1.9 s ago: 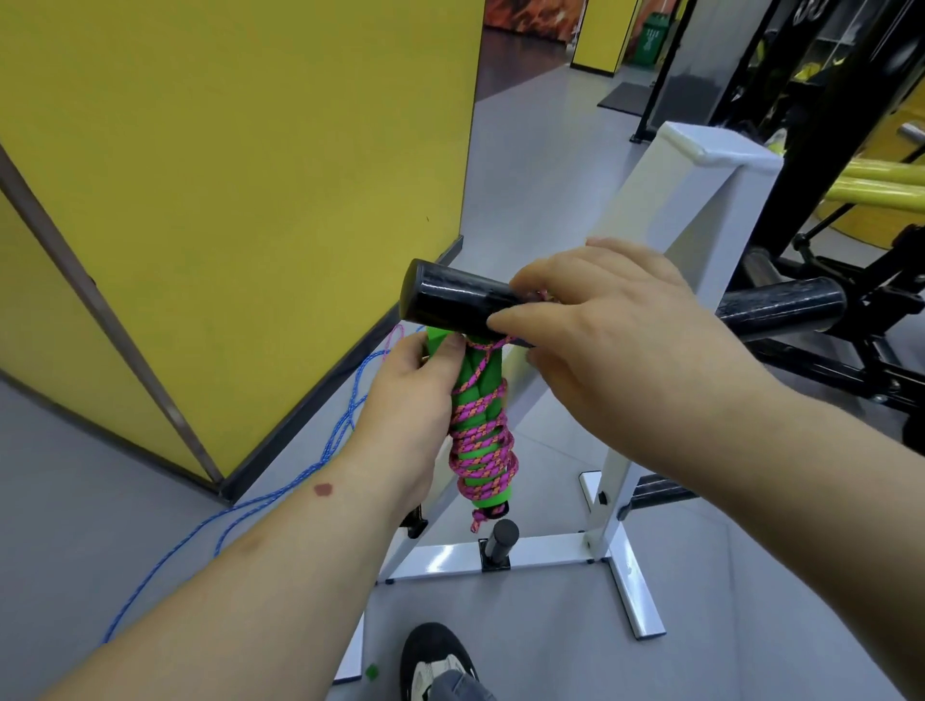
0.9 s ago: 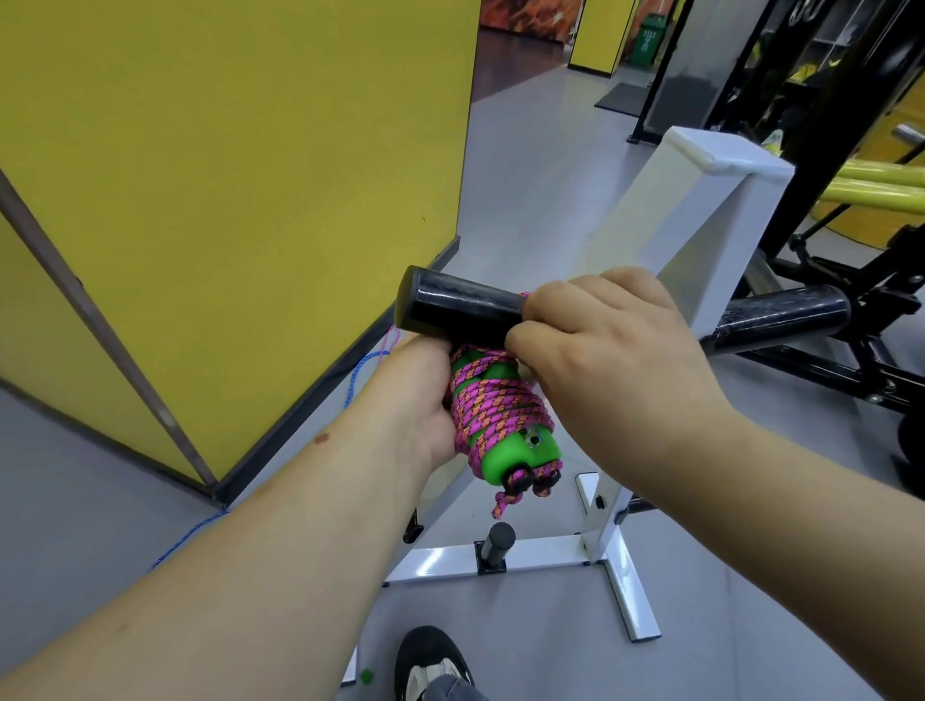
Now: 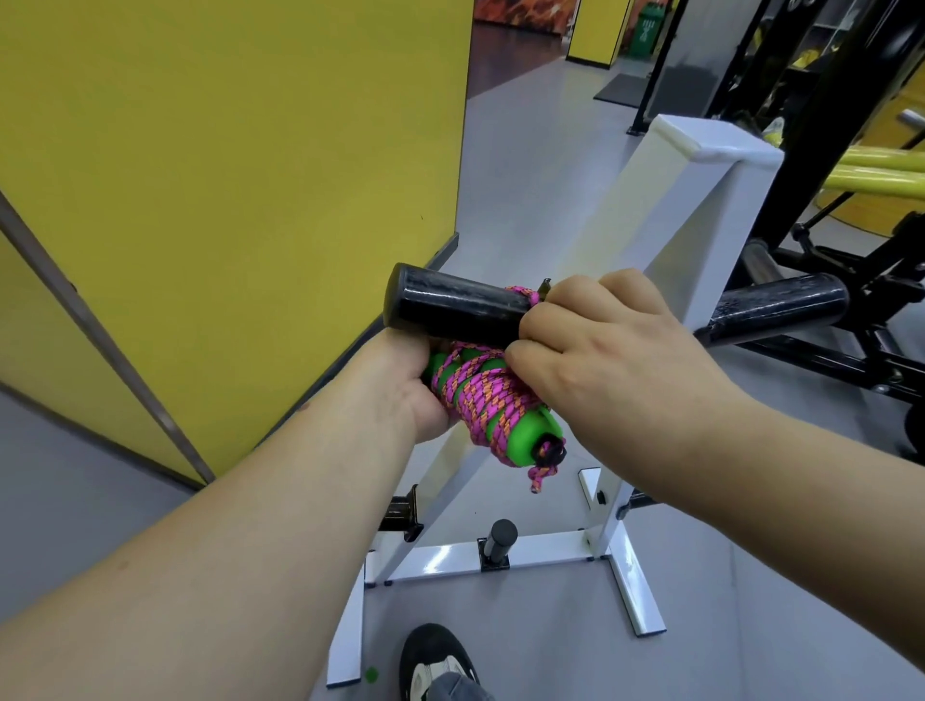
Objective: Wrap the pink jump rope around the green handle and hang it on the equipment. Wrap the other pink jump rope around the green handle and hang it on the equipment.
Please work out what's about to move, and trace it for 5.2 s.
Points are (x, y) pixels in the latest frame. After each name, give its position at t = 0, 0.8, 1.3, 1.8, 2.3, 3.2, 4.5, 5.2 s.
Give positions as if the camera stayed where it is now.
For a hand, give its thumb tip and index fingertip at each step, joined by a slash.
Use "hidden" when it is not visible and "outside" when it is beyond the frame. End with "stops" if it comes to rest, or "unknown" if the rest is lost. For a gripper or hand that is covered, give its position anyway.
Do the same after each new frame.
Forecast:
coiled pink jump rope with green handles: (487, 395) (461, 421) (455, 411) (453, 408) (414, 455) stops
pink jump rope with green handles: hidden hidden hidden hidden (261, 667) (261, 667) outside outside
left hand: (480, 325)/(497, 331) (463, 332)/(481, 323) (452, 330)/(478, 322) (388, 333)/(404, 264) (179, 397)/(162, 273) outside outside outside
right hand: (578, 344)/(545, 363) (553, 343)/(516, 326) (544, 333)/(512, 317) (518, 342)/(493, 274) (276, 393)/(285, 268) outside outside outside

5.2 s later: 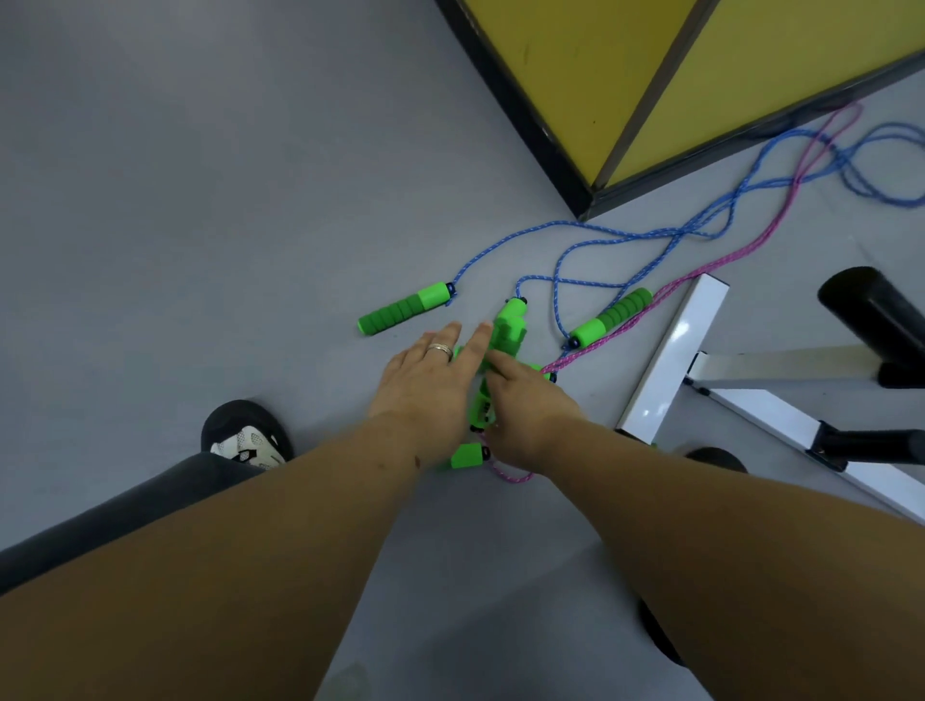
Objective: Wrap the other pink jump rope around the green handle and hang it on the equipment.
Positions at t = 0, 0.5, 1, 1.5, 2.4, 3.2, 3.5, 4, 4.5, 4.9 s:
pink jump rope with green handles: (491, 379) (513, 268) (594, 106) (616, 56) (592, 123) (611, 139) (494, 58) (593, 148) (578, 150) (487, 64)
left hand: (450, 396)/(483, 313) (494, 264)/(543, 222) (695, 35)/outside unknown
right hand: (489, 428)/(484, 371) (566, 394)/(530, 310) (831, 163)/outside unknown

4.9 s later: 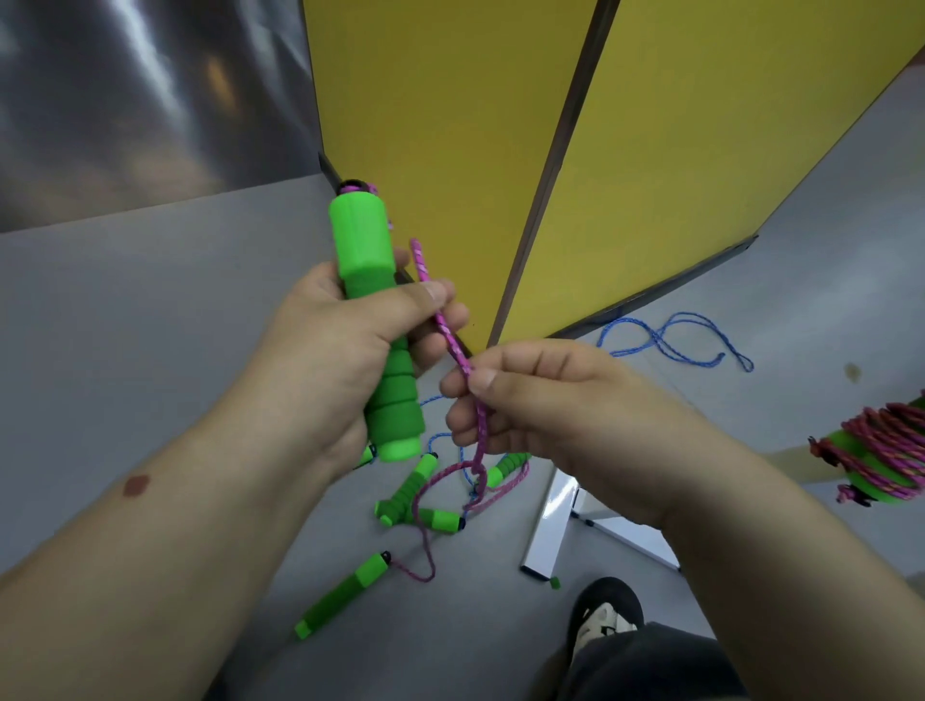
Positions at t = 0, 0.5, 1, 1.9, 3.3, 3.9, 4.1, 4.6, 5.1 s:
pink jump rope with green handles: (379, 321) (450, 363) (340, 301) (355, 302) (467, 371) (449, 376) (447, 368) (457, 379) (409, 354)
left hand: (447, 282)/(421, 252) (514, 337)/(495, 290) (400, 250)/(368, 233) (420, 261)/(386, 240) (530, 357)/(512, 301) (510, 352)/(495, 311) (516, 345)/(492, 306) (518, 364)/(517, 308) (475, 315)/(453, 283)
right hand: (475, 375)/(450, 398) (510, 313)/(493, 329) (472, 383)/(446, 390) (482, 372)/(457, 388) (515, 308)/(490, 310) (516, 317)/(491, 316) (509, 312)/(477, 333) (517, 317)/(493, 306) (502, 330)/(480, 322)

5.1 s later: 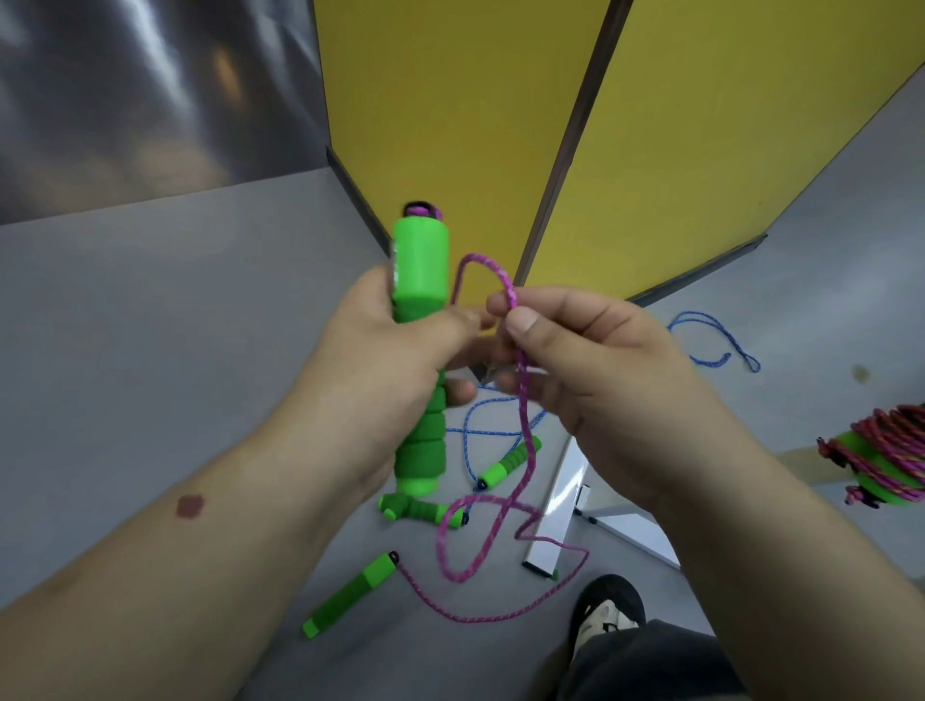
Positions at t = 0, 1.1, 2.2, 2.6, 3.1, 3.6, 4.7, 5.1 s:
pink jump rope with green handles: (421, 347) (466, 370) (454, 360) (422, 318) (481, 378) (486, 382) (439, 347) (401, 336)
left hand: (487, 309)/(466, 277) (548, 347)/(518, 307) (515, 349)/(520, 321) (479, 274)/(469, 267) (550, 341)/(543, 305) (549, 331)/(545, 315) (483, 288)/(480, 283) (458, 287)/(445, 261)
right hand: (514, 324)/(492, 316) (514, 309)/(462, 323) (521, 314)/(509, 367) (494, 353)/(474, 387) (547, 275)/(507, 291) (542, 275)/(516, 295) (500, 296)/(458, 302) (504, 308)/(471, 328)

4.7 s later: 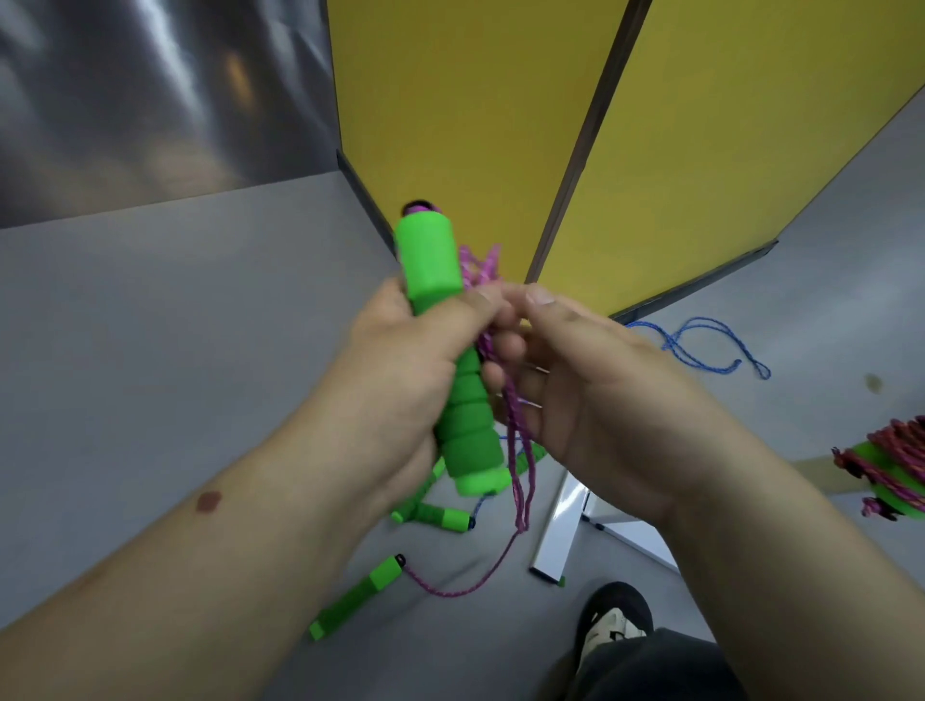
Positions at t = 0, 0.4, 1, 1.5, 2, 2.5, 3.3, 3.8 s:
pink jump rope with green handles: (454, 351) (416, 340) (394, 319) (476, 372) (449, 365) (410, 323) (417, 325) (486, 379)
left hand: (499, 294)/(496, 288) (474, 293)/(460, 266) (447, 268)/(422, 247) (546, 336)/(529, 291) (511, 306)/(498, 279) (479, 274)/(446, 232) (488, 280)/(456, 236) (556, 361)/(544, 299)
right hand: (516, 302)/(474, 307) (520, 314)/(486, 334) (487, 364)/(457, 407) (537, 299)/(502, 329) (519, 327)/(483, 331) (490, 368)/(462, 390) (495, 356)/(464, 372) (563, 290)/(528, 291)

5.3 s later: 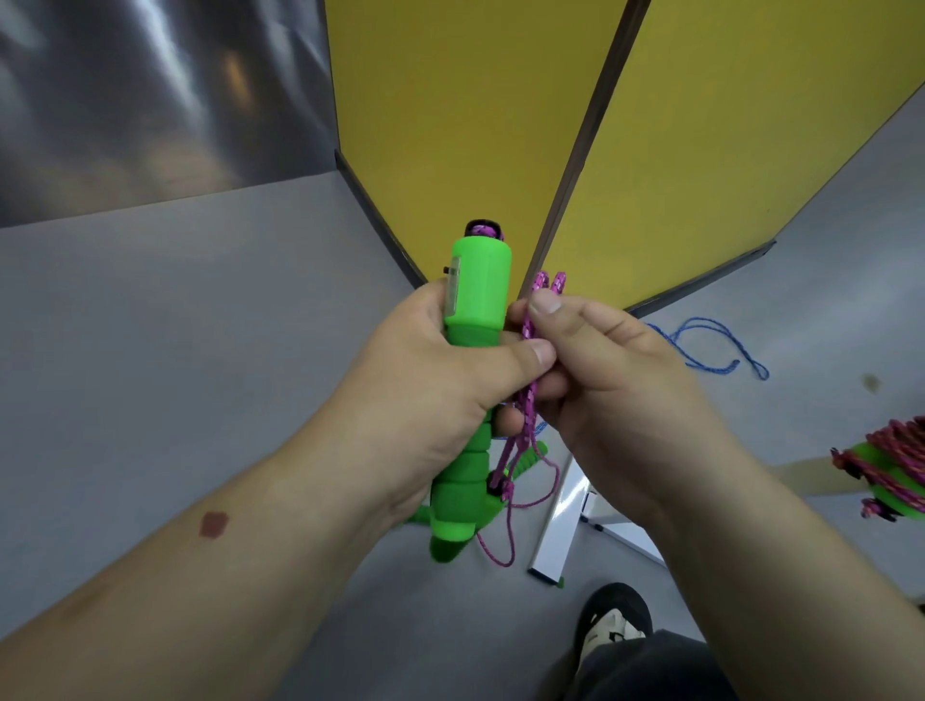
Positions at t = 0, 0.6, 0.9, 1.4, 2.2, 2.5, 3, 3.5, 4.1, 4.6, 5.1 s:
pink jump rope with green handles: (471, 379) (450, 373) (492, 397) (437, 385) (512, 420) (511, 419) (478, 463) (509, 408) (518, 388) (454, 321) (500, 451)
left hand: (556, 346)/(533, 302) (509, 306)/(502, 292) (576, 375)/(547, 310) (482, 284)/(444, 253) (581, 408)/(549, 338) (583, 426)/(556, 361) (530, 504)/(534, 441) (558, 462)/(538, 324) (563, 442)/(499, 358) (511, 344)/(427, 327) (512, 488)/(467, 433)
right hand: (533, 302)/(502, 322) (531, 314)/(507, 323) (570, 282)/(533, 286) (485, 383)/(455, 381) (558, 281)/(530, 277) (566, 281)/(534, 276) (539, 314)/(502, 346) (544, 301)/(541, 349) (564, 291)/(563, 351) (568, 318)/(560, 353) (547, 401)/(572, 433)

